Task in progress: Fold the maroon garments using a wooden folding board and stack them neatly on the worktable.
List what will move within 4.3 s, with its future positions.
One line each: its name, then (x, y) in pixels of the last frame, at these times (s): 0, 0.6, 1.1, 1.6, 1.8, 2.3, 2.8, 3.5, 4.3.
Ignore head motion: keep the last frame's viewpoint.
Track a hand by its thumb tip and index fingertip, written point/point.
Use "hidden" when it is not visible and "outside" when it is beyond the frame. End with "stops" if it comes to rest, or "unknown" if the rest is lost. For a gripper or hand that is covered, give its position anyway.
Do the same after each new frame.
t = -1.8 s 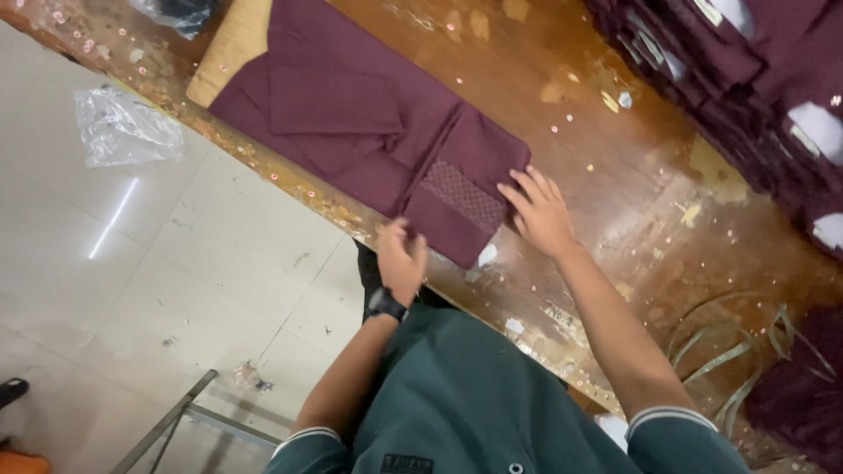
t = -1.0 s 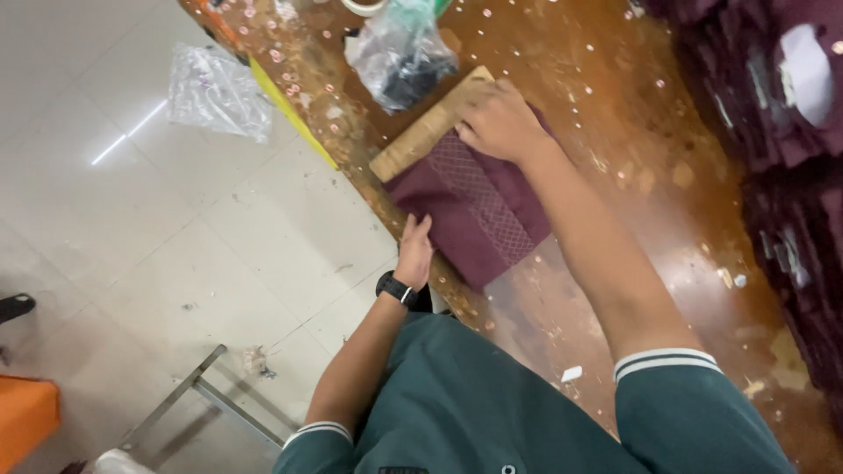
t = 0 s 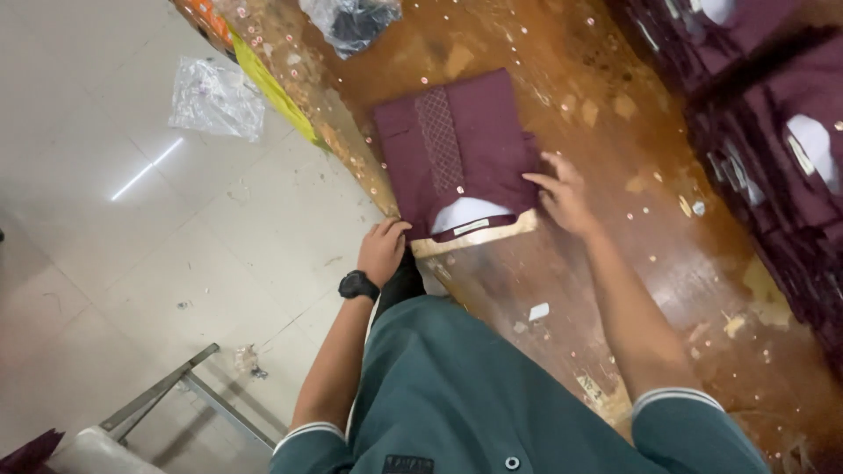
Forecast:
maroon embroidered shirt: (454, 155) (461, 162) (456, 161) (477, 174) (478, 171) (461, 166) (458, 153) (545, 184) outside
wooden folding board: (474, 238) (484, 246) (476, 242) (485, 259) (487, 266) (604, 305) (648, 253) stops
left hand: (402, 234)/(409, 225) (411, 212)/(410, 202) (407, 214)/(402, 204) (444, 138)/(452, 112) (444, 141)/(450, 114) (412, 211)/(402, 188) (409, 197)/(396, 191) (525, 151)/(541, 128) (694, 127)/(717, 94)
right hand: (549, 189)/(532, 169) (520, 152)/(518, 156) (510, 152)/(516, 156) (495, 265)/(491, 265) (495, 287)/(488, 294) (605, 364)/(617, 371) (524, 171)/(542, 160) (574, 219)/(574, 215) (767, 278)/(799, 279)

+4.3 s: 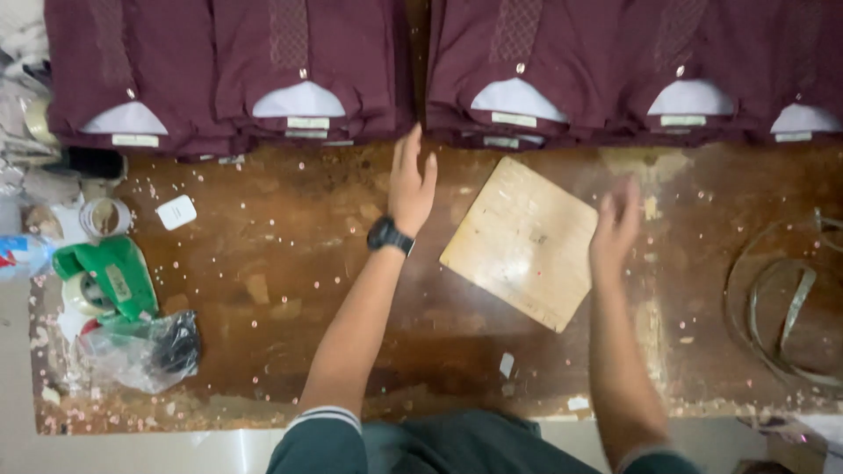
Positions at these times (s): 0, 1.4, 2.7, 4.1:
maroon embroidered shirt: hidden outside outside (391, 232)
left hand: (428, 162)/(416, 131) outside outside (252, 317)/(236, 304)
right hand: (603, 198)/(624, 178) outside outside (374, 222)/(373, 187)

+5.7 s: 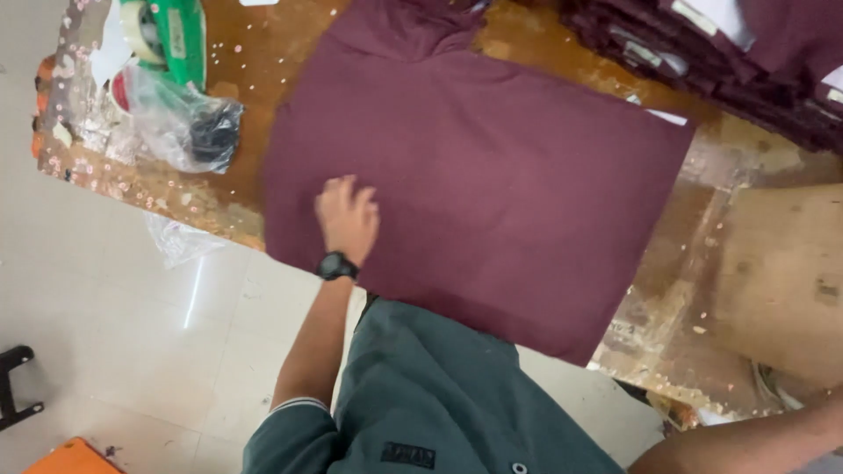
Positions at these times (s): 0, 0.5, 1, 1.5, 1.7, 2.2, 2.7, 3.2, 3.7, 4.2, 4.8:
wooden folding board: hidden (360, 193) (345, 167) (348, 150) stops
maroon embroidered shirt: (474, 191) (474, 191) (474, 191) (474, 191) (471, 209) (469, 215) (465, 188) (475, 175) (482, 171) (454, 209) (446, 219)
left hand: (373, 206)/(373, 190) (251, 213)/(253, 196) (244, 195)/(240, 175) (241, 261)/(237, 255) (303, 285)/(299, 266) (279, 207)/(261, 181) (368, 249)/(378, 224) (383, 205)/(381, 190) (365, 30)/(344, 33) (301, 190)/(290, 175) (397, 246)/(407, 216)

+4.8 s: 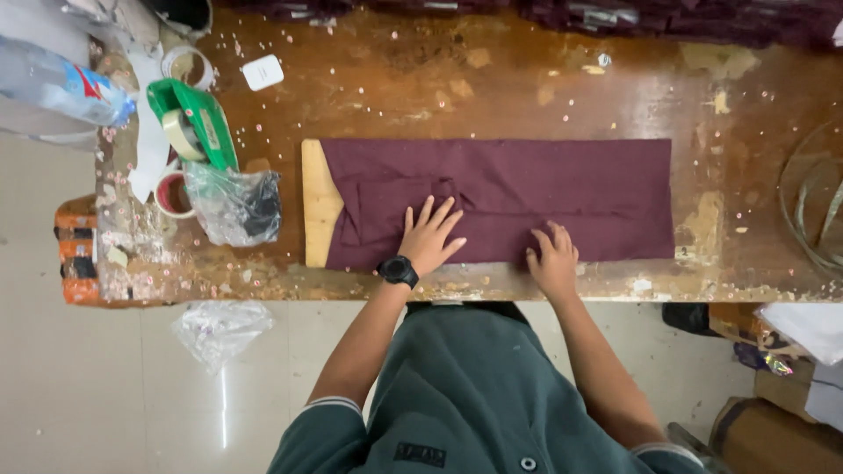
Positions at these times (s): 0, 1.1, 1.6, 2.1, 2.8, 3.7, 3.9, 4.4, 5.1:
wooden folding board: (320, 201) (320, 201) (320, 201) (320, 201) (310, 200) (493, 256) (490, 246) (515, 230) (594, 130)
maroon embroidered shirt: (498, 201) (486, 201) (473, 216) (419, 221) (360, 217) (422, 224) (422, 218) (426, 216) (411, 209)
left hand: (463, 242)/(460, 214) (651, 252)/(644, 244) (518, 260)/(494, 259) (510, 255)/(509, 252) (334, 265)/(328, 272) (437, 301)/(427, 296) (443, 293)/(427, 294) (454, 282)/(439, 286) (415, 283)/(405, 280)
right hand: (531, 253)/(534, 233) (639, 151)/(640, 141) (588, 201)/(572, 197) (507, 200)/(510, 194) (353, 162)/(351, 132) (517, 224)/(513, 224) (496, 226)/(493, 226) (542, 239)/(541, 240) (548, 168)/(552, 162)

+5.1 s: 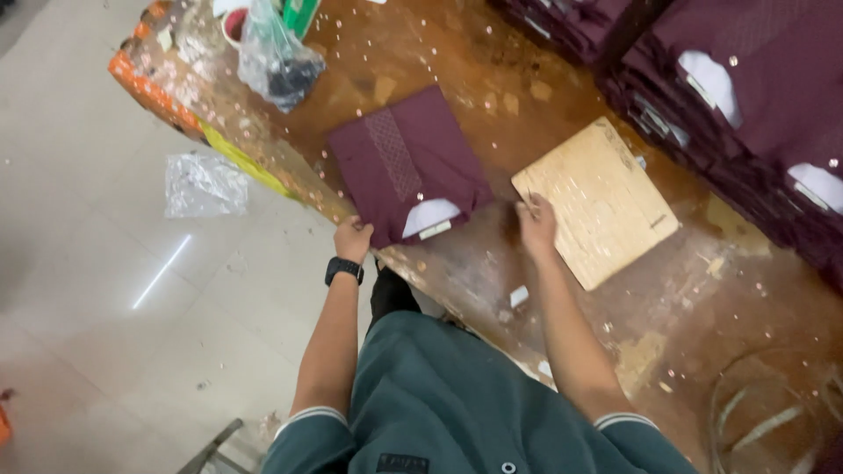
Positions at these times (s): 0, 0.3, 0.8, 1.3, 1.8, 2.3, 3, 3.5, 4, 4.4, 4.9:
wooden folding board: (597, 201) (580, 192) stops
maroon embroidered shirt: (411, 165) (400, 156) outside outside outside hidden hidden hidden hidden hidden hidden
maroon embroidered shirt: hidden hidden hidden hidden hidden outside outside outside outside (382, 341) (558, 354)
left hand: (371, 224)/(365, 219) (358, 193)/(355, 182) outside outside (367, 204)/(372, 188) (257, 424)/(240, 414) outside outside outside (177, 415)/(194, 401) (378, 261)/(387, 261)
right hand: (537, 202)/(543, 199) (442, 152)/(460, 151) (581, 12)/(599, 2) (603, 36)/(630, 27) (382, 197)/(386, 188) (256, 389)/(250, 380) outside outside (231, 409)/(213, 388) (517, 416)/(512, 414) (756, 354)/(757, 356)

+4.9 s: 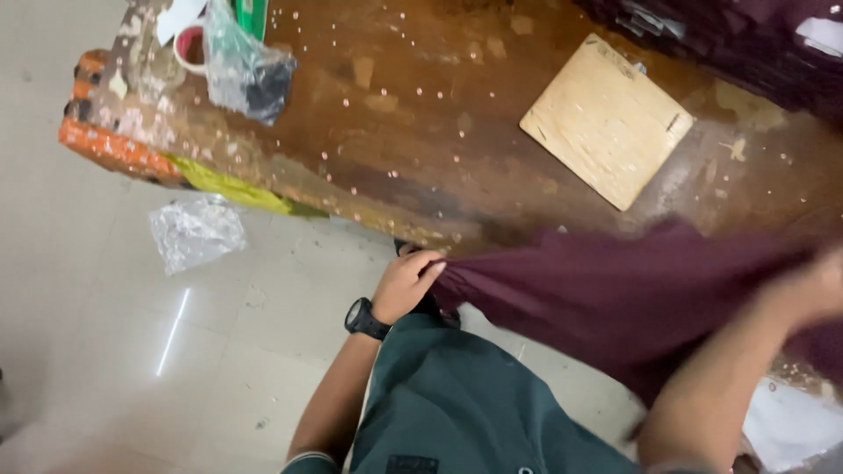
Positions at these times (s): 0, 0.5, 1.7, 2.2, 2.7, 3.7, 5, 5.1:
wooden folding board: (606, 121) (606, 121) (610, 86) (789, 223) (452, 130) (353, 92) (366, 106) (366, 106)
maroon embroidered shirt: (632, 296) (484, 130) (492, 151) (492, 151) (492, 151) (492, 151) (500, 177) (494, 178)
left hand: (438, 264)/(443, 261) (318, 153)/(300, 131) (524, 141)/(528, 115) (441, 127)/(444, 111) (295, 135)/(297, 130) (277, 124)/(275, 118) (305, 246)/(292, 236) (310, 223)/(288, 195)
right hand: (828, 238)/(829, 240) (418, 101)/(424, 61) (631, 186)/(631, 187) outside (524, 168)/(523, 172) (425, 153)/(434, 147) (580, 322)/(580, 312) (600, 320)/(603, 310)

